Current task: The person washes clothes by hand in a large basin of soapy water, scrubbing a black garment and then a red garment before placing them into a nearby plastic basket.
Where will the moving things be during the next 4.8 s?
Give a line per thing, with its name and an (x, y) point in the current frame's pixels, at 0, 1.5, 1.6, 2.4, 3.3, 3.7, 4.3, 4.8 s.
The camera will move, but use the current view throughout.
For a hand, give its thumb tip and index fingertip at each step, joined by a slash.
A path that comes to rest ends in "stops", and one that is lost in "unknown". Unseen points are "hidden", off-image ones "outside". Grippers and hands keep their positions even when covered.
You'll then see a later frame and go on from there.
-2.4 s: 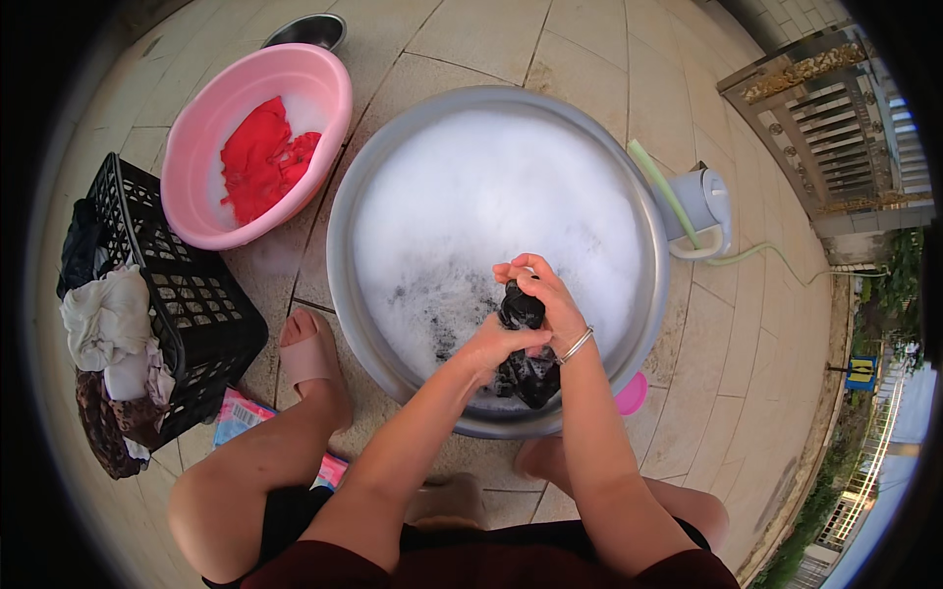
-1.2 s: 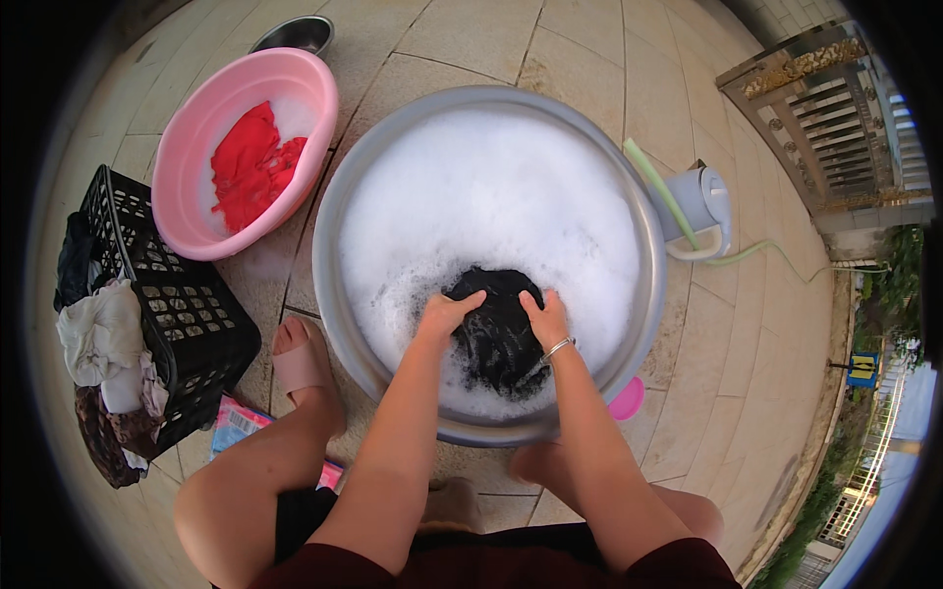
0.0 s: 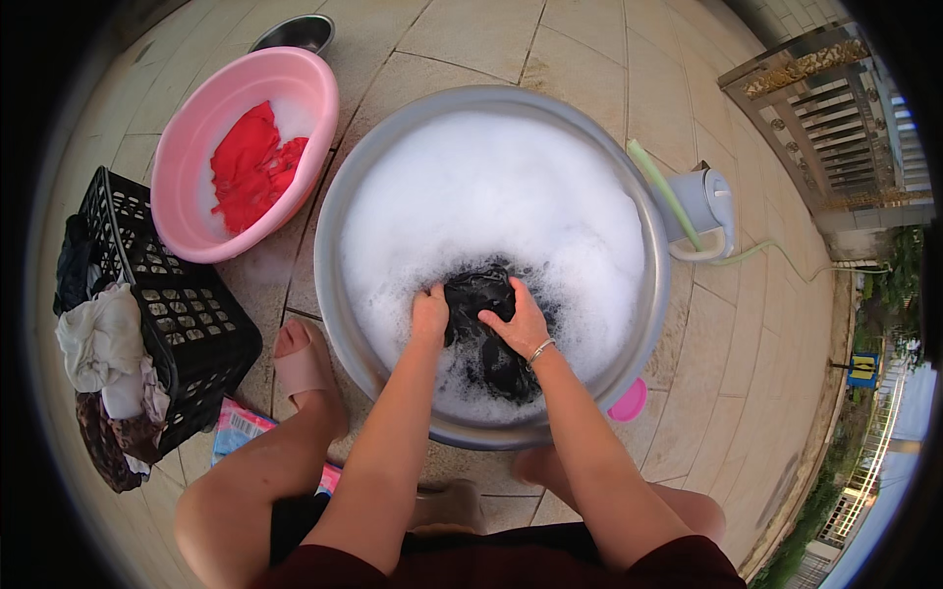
black garment: (488, 327) (498, 328) (504, 333) (494, 302) (500, 290) (497, 293) (496, 293) (501, 306)
left hand: (439, 280)/(436, 290) (532, 362)/(505, 324) (531, 361)/(503, 320) (458, 304)/(447, 255) (459, 282)/(482, 293) (476, 303)/(486, 304) (462, 309)/(473, 312) (478, 293)/(481, 304)
right hand: (489, 305)/(512, 281) (512, 293)/(509, 298) (522, 294)/(509, 297) (547, 299)/(564, 295) (490, 308)/(497, 314) (503, 289)/(514, 302) (510, 309)/(521, 315) (532, 275)/(546, 286)

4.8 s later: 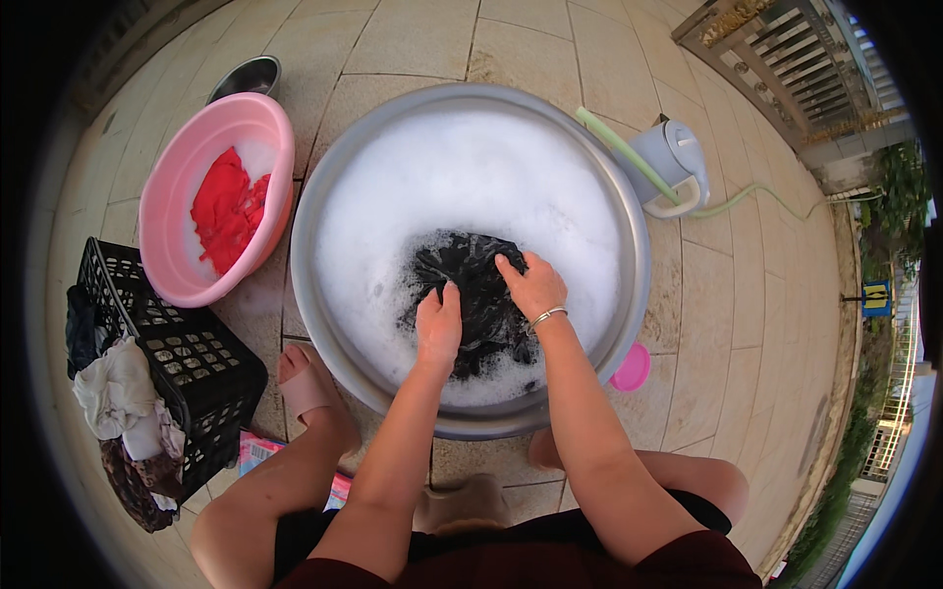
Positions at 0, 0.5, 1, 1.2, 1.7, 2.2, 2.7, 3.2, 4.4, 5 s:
black garment: (476, 297) (483, 291) (480, 287) (468, 284) (475, 275) (458, 294) (455, 280) (459, 295) (469, 285) (486, 321)
left hand: (451, 289)/(457, 300) (466, 337)/(433, 336) (450, 339)/(445, 321) (440, 319)/(421, 301) (433, 277)/(459, 284) (359, 268)/(379, 262) (427, 286)/(439, 295) (386, 271)/(419, 274) (410, 294)/(375, 272) (452, 315)/(440, 318)
right hand: (500, 261)/(519, 270) (515, 285)/(530, 289) (510, 188)/(508, 188) (504, 246)/(530, 227) (441, 305)/(459, 299) (551, 316)/(562, 322) (442, 311)/(467, 322) (516, 307)/(524, 323) (462, 300)/(467, 300) (469, 334)/(473, 341)

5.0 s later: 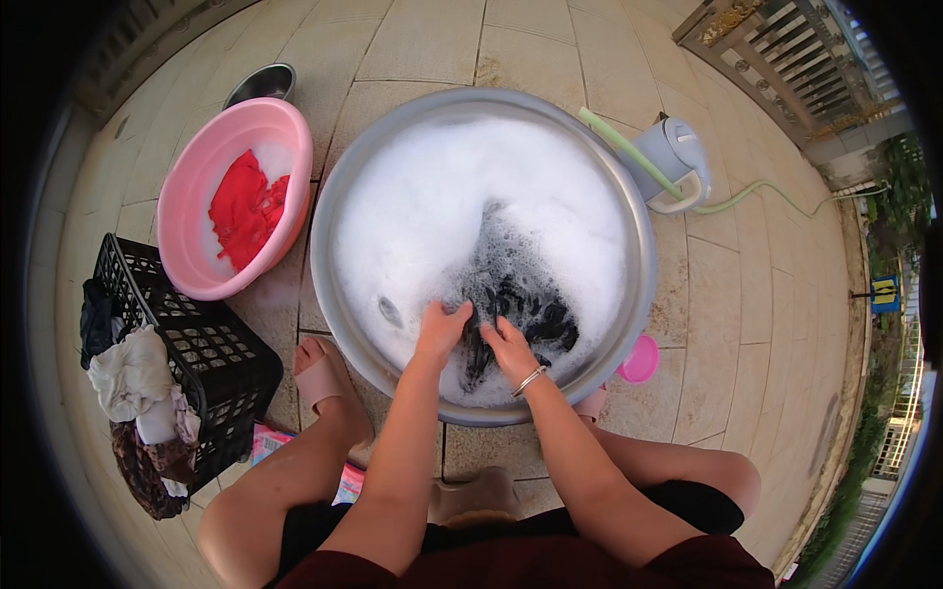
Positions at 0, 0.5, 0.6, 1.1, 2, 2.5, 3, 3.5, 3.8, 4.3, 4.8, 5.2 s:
black garment: (501, 312) (485, 337) (483, 339) (506, 306) (477, 311) (504, 310) (506, 295) (516, 322) (517, 333) (508, 297) (493, 323) (497, 305)
left hand: (468, 305)/(456, 309) (461, 353)/(465, 319) (457, 352)/(463, 322) (486, 314)/(486, 302) (423, 271)/(436, 269) (463, 264)/(472, 265) (471, 249)/(479, 254) (523, 301)/(539, 297) (549, 306)/(540, 294) (514, 256)/(493, 258) (461, 283)/(469, 283) (471, 266)/(480, 270)
right hand: (484, 324)/(488, 332) (484, 289)/(486, 290) (476, 306)/(482, 300) (527, 252)/(518, 254) (521, 290)/(537, 266) (477, 259)/(494, 267) (463, 290)/(484, 281) (510, 252)/(488, 241) (489, 252)/(489, 264) (522, 239)/(522, 243) (494, 266)/(504, 261) (474, 247)/(494, 260)

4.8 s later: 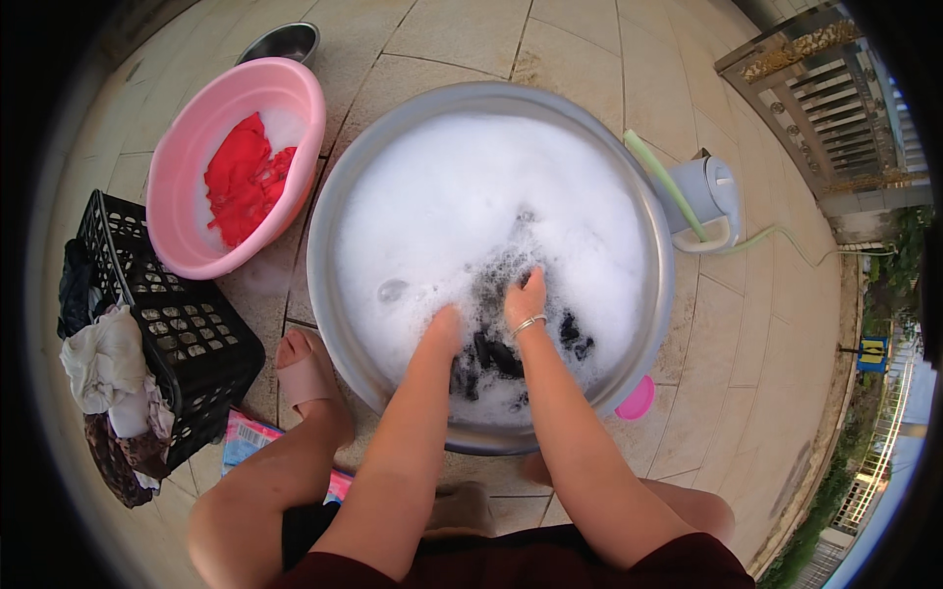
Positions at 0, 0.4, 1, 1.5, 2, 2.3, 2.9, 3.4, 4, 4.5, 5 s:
black garment: (495, 339) (506, 327) (514, 339) (500, 355) (490, 309) (490, 332) (496, 319) (516, 336) (509, 331) (487, 340) (486, 324)
left hand: (468, 292)/(475, 292) (484, 281)/(493, 286) (538, 320)/(540, 321) (550, 337)/(537, 316) (478, 286)/(466, 274) (452, 290)/(455, 294) (472, 276)/(486, 283) (542, 323)/(538, 328) (528, 320)/(505, 304) (467, 289)/(472, 293) (458, 278)/(471, 280)
right hand: (506, 280)/(517, 275) (493, 262)/(511, 278) (513, 261)/(502, 268) (502, 270)/(496, 281) (519, 264)/(526, 264) (494, 285)/(508, 277) (476, 275)/(502, 279) (524, 255)/(500, 252) (505, 246)/(499, 256) (492, 299)/(499, 280) (474, 265)/(491, 283)

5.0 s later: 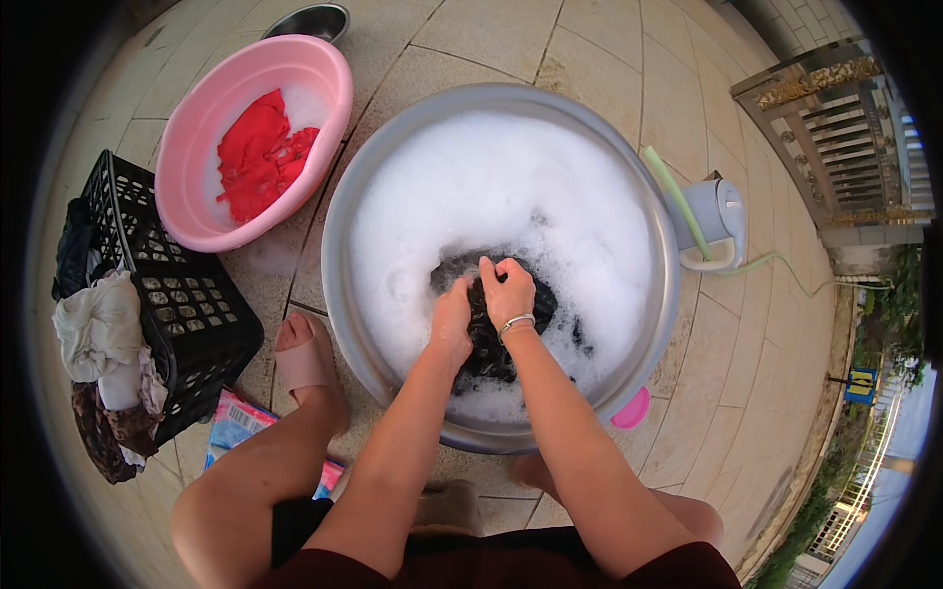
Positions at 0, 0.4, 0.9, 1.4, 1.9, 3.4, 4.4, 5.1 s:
black garment: (488, 324) (482, 323) (489, 322) (490, 317) (481, 311) (493, 320) (504, 358) (458, 311)
left hand: (463, 277)/(475, 280) (469, 286)/(461, 302) (467, 289)/(476, 291) (462, 281)/(471, 296) (441, 268)/(448, 264) (454, 277)/(457, 279) (537, 345)/(523, 319) (402, 293)/(378, 260)
right hand: (480, 265)/(494, 284) (502, 282)/(501, 291) (499, 297)/(505, 297) (519, 283)/(509, 281) (481, 277)/(493, 279) (476, 269)/(481, 291) (489, 281)/(486, 295) (504, 341)/(517, 324)

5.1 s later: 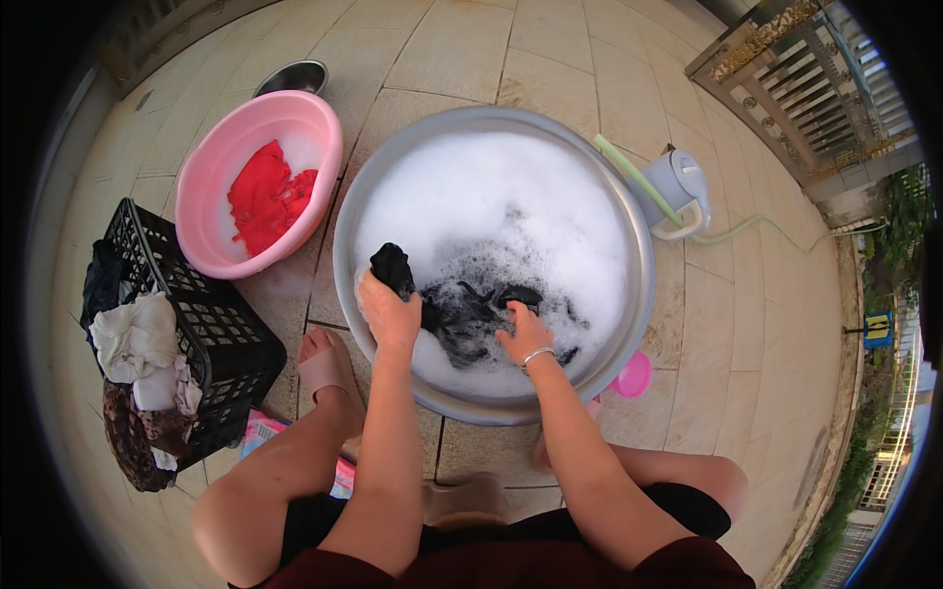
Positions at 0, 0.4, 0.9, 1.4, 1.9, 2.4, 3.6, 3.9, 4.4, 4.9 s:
black garment: (457, 305) (483, 308) (487, 307) (469, 316) (470, 299) (444, 340) (448, 340) (454, 326) (468, 312) (478, 291)
left hand: (405, 293)/(382, 266) (462, 341)/(457, 316) (495, 346)/(478, 332) (436, 302)/(454, 303) (469, 314)/(484, 319) (452, 297)/(473, 300) (438, 294)/(469, 294) (426, 280)/(461, 281) (444, 281)/(441, 283) (438, 284)/(449, 284)
right hand: (504, 330)/(513, 314) (531, 317)/(542, 308) (513, 329)/(526, 320) (520, 320)/(529, 317) (441, 322)/(445, 312) (465, 308)/(468, 312) (485, 316)/(485, 327) (512, 282)/(505, 289) (492, 274)/(500, 275) (447, 281)/(461, 295)

